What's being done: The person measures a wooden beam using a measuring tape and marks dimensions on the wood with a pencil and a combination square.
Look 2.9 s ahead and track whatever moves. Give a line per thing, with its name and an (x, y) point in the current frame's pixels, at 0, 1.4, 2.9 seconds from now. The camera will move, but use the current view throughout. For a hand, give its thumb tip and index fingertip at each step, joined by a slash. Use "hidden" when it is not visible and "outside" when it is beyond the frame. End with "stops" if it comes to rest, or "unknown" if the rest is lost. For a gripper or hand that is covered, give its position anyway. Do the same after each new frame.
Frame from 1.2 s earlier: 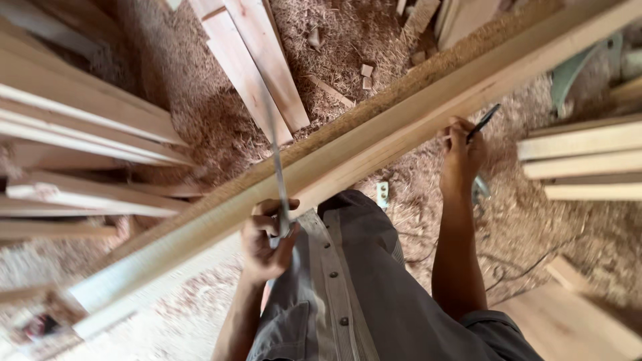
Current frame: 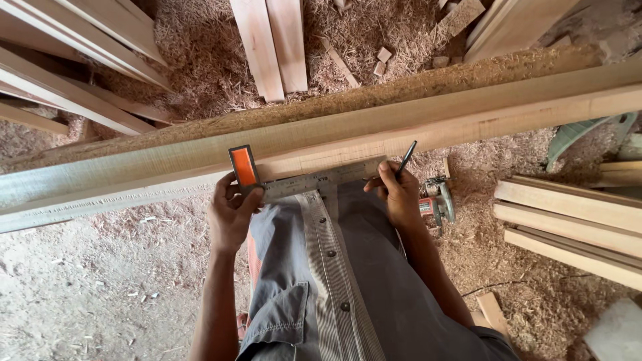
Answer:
try square with orange handle: (276, 182) (285, 177) (288, 283)
dark marking pen: (405, 159) (403, 154) (282, 302)
left hand: (256, 191)/(241, 174) (262, 178)/(236, 166) (299, 253)/(304, 254)
right hand: (384, 164)/(379, 173) (382, 160)/(380, 167) (285, 304)/(294, 307)

